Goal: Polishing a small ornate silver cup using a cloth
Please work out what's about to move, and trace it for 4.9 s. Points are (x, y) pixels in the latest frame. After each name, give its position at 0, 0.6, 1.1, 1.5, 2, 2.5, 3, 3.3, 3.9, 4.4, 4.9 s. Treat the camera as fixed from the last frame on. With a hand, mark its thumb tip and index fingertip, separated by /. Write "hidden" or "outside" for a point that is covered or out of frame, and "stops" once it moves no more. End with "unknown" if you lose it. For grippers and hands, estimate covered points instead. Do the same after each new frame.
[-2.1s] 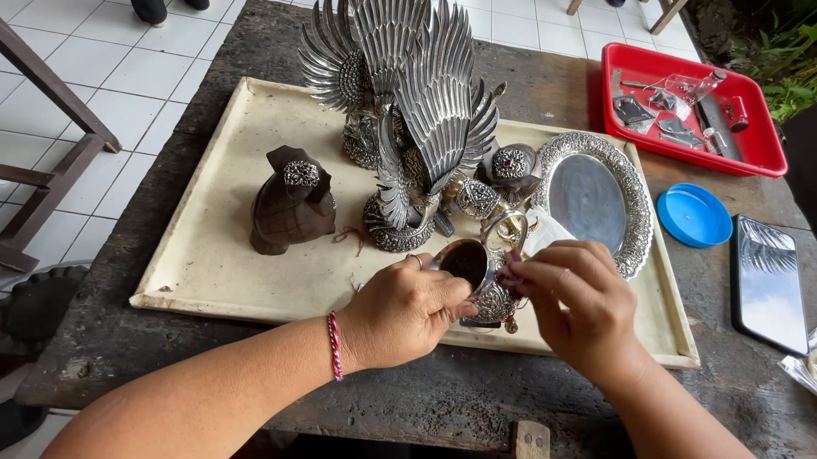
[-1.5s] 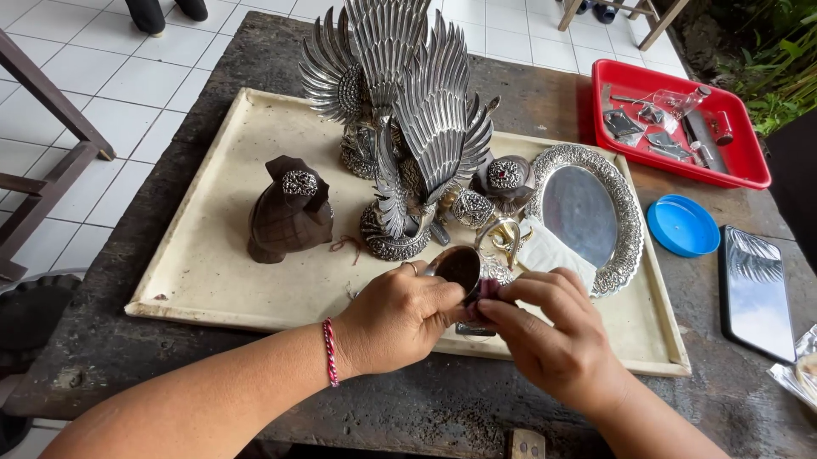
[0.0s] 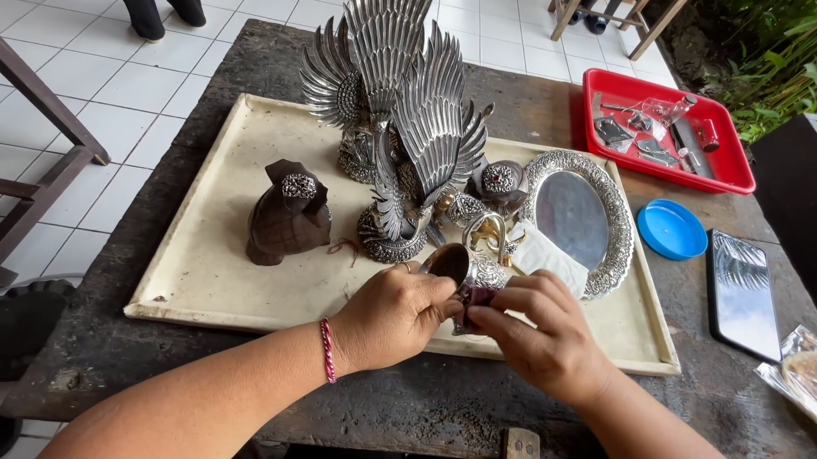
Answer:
maroon polishing cloth: (475, 306) (498, 285) (480, 300) (477, 305) (500, 281) (505, 275) (500, 273) (511, 273) (483, 306) (490, 301) (509, 264)
left hand: (451, 302)/(427, 314) (466, 317)/(430, 322) (445, 308)/(433, 320) (436, 304)/(432, 317) (461, 308)/(424, 313) (458, 299)/(420, 308) (458, 295)/(434, 308) (464, 312)/(424, 318) (449, 316)/(442, 325) (460, 317)/(431, 324) (455, 299)/(414, 309)
right hand: (476, 325)/(474, 307) (506, 292)/(505, 275) (483, 319)/(481, 307) (476, 326)/(475, 311) (501, 284)/(496, 277) (514, 278)/(509, 271) (500, 280)/(497, 276) (515, 277)/(514, 268) (481, 327)/(481, 309) (504, 310)/(490, 298) (509, 276)/(510, 261)

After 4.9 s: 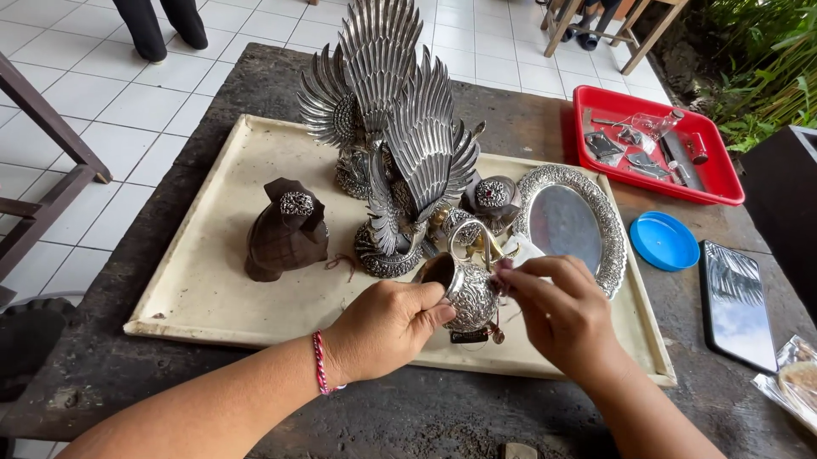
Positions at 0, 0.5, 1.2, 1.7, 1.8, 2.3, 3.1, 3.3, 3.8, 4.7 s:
maroon polishing cloth: (502, 275) (487, 296) (494, 289) (474, 313) (478, 306) (501, 285) (480, 304) (479, 306) (494, 288) (469, 313)
left hand: (450, 310)/(410, 321) (445, 321)/(428, 326) (446, 327)/(425, 332) (445, 320)/(425, 330) (430, 322)/(427, 328) (452, 322)/(421, 329) (453, 323)/(421, 331) (459, 326)/(424, 330) (454, 322)/(418, 329) (437, 323)/(427, 332)
right hand: (502, 287)/(502, 272) (491, 305)/(485, 291) (501, 300)/(496, 286) (477, 333)/(469, 319) (497, 321)/(482, 310) (505, 294)/(500, 285) (493, 317)/(482, 303) (489, 323)/(481, 306) (496, 298)/(493, 287) (472, 334)/(467, 320)

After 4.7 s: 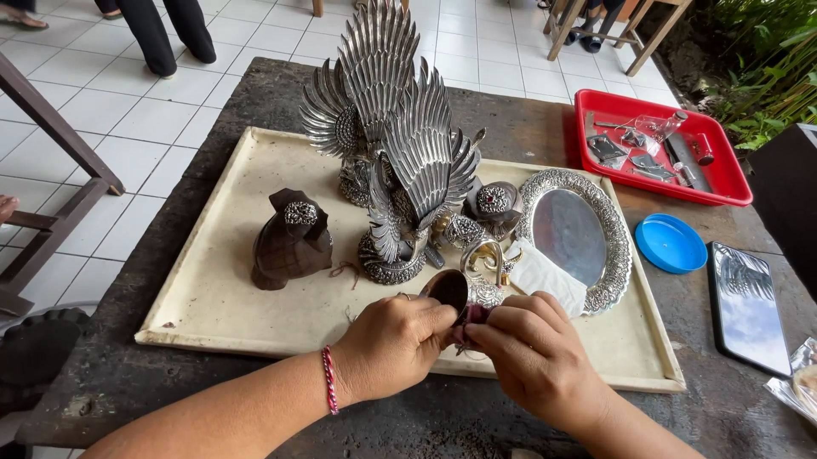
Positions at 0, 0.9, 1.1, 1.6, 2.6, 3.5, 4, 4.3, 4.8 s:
maroon polishing cloth: (471, 320) (491, 303) (477, 316) (474, 318) (488, 306) (476, 318) (498, 295) (481, 310) (477, 306)
left hand: (440, 329)/(430, 339) (454, 332)/(427, 339) (445, 328)/(432, 335) (460, 331)/(436, 333) (459, 336)/(433, 339) (451, 329)/(435, 336) (460, 331)/(429, 335) (449, 329)/(430, 333) (448, 327)/(433, 315)
right hand: (474, 340)/(469, 326) (497, 314)/(492, 300) (478, 335)/(478, 323) (487, 333)/(481, 322) (499, 321)/(483, 308) (484, 333)/(480, 321) (504, 300)/(500, 293) (488, 326)/(481, 312) (486, 320)/(474, 309)

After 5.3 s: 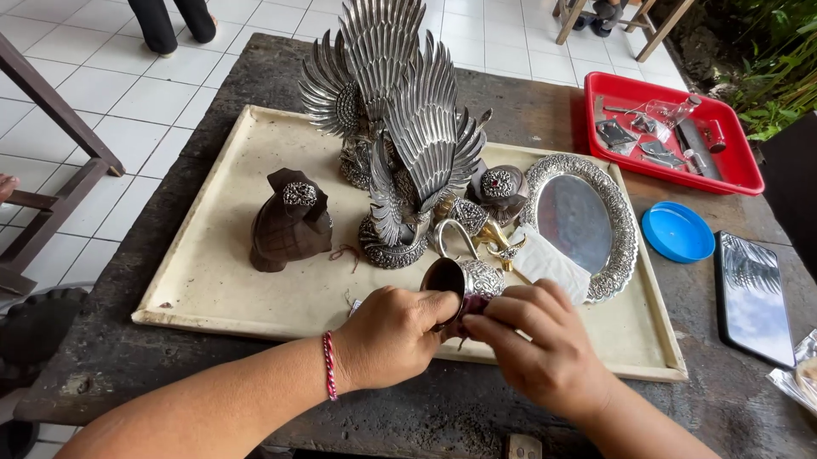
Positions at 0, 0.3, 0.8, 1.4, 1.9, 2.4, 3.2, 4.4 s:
maroon polishing cloth: (468, 312) (485, 302) (472, 311) (487, 303) (472, 315) (503, 286) (494, 293) (487, 307)
left hand: (435, 325)/(434, 327) (461, 333)/(435, 326) (451, 323)/(432, 322) (465, 334)/(426, 328) (454, 327)/(426, 328) (459, 334)/(421, 325) (459, 334)/(424, 326) (455, 310)/(424, 317)
right hand: (485, 334)/(470, 317) (493, 316)/(485, 304) (485, 330)/(476, 315) (494, 316)/(484, 306) (483, 337)/(474, 321) (502, 291)/(505, 283) (495, 302)/(491, 294) (491, 303)/(484, 304)

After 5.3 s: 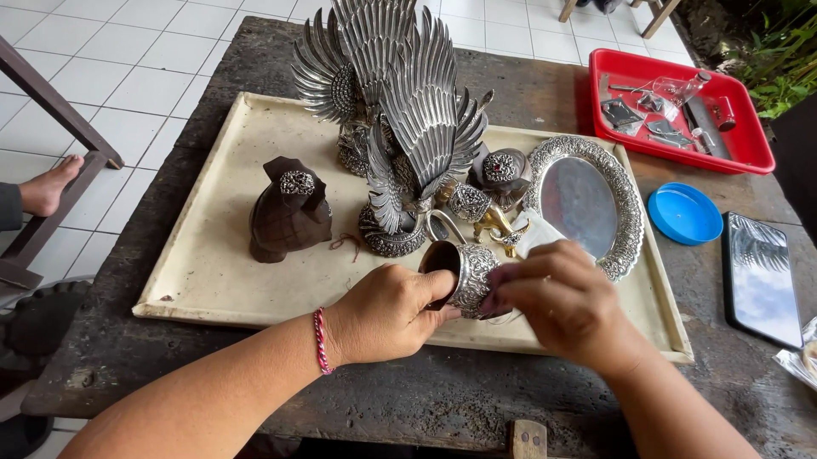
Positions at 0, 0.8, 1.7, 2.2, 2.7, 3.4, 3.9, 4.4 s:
small ornate silver cup: (461, 275) (466, 284) (463, 285) (459, 281) (463, 282) (464, 288) stops
maroon polishing cloth: (498, 289) (511, 271) (503, 292) (487, 313) (506, 286) (500, 296) (509, 288) (495, 305)
left hand: (455, 316)/(432, 304) (459, 322)/(435, 316) (457, 319)/(428, 318) (436, 317)/(434, 322) (465, 329)/(443, 316) (475, 329)/(441, 335) (471, 335)/(431, 336) (456, 330)/(446, 338)
right hand: (504, 298)/(495, 296) (514, 275)/(517, 269) (507, 296)/(506, 287) (479, 335)/(472, 324) (499, 296)/(500, 293) (510, 306)/(500, 308) (514, 305)/(506, 288) (495, 328)/(490, 321)

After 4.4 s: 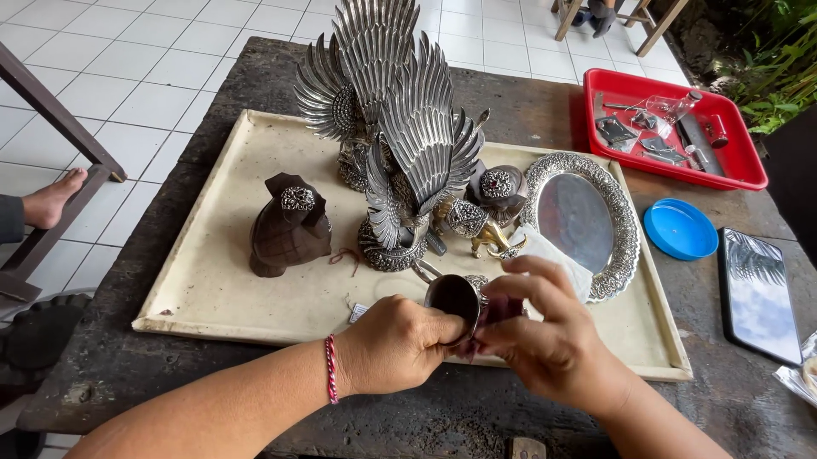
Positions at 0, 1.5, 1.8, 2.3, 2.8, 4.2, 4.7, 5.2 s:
maroon polishing cloth: (493, 319) (494, 319) (526, 284) (497, 307) (497, 318) (509, 297) (515, 295) (522, 291)
left hand: (454, 344)/(444, 352) (454, 343)/(437, 350) (465, 344)/(427, 346) (467, 339)/(434, 345) (459, 344)/(437, 354) (428, 330)/(436, 346) (460, 339)/(429, 340) (467, 337)/(436, 336)
right hand: (492, 342)/(488, 335) (497, 340)/(488, 336) (534, 296)/(533, 284) (498, 321)/(490, 322) (502, 346)/(485, 344) (513, 324)/(507, 312) (516, 318)/(512, 314) (526, 309)/(526, 303)

